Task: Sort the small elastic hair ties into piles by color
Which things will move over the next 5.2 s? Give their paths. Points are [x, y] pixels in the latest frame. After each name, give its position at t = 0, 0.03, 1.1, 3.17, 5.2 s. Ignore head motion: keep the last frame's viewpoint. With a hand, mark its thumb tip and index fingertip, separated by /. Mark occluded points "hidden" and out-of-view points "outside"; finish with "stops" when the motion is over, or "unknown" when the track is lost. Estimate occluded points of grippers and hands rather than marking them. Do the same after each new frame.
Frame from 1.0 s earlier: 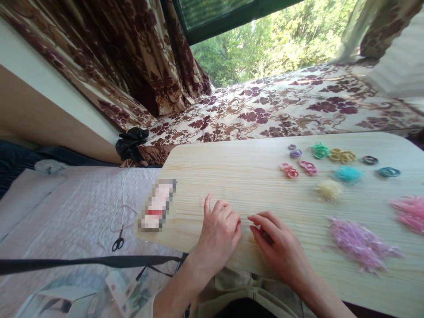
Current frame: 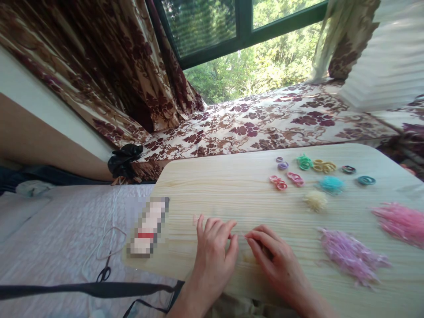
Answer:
left hand: [232, 234]/[239, 228] [232, 234]/[240, 228] [232, 235]/[234, 246] [222, 229]/[228, 230] [214, 233]/[220, 231]
right hand: [251, 237]/[244, 242] [251, 237]/[244, 242] [252, 236]/[244, 232] unknown

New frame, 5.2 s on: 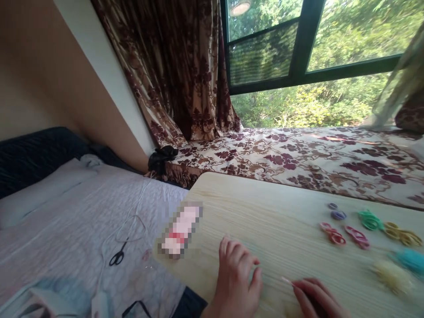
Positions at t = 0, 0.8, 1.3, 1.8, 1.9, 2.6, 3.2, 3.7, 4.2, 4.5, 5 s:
small pale pink elastic hair tie: hidden hidden [286, 283] [294, 280] [303, 286] hidden hidden hidden hidden hidden hidden
left hand: [252, 266]/[261, 267] [243, 261]/[251, 263] [236, 256]/[241, 260] [264, 267]/[273, 271] [267, 269]/[274, 274] [276, 282]/[278, 282] [288, 286]/[292, 286] [309, 297]/[312, 296] [291, 280]/[298, 286] [257, 260]/[263, 264] [217, 243]/[222, 245]

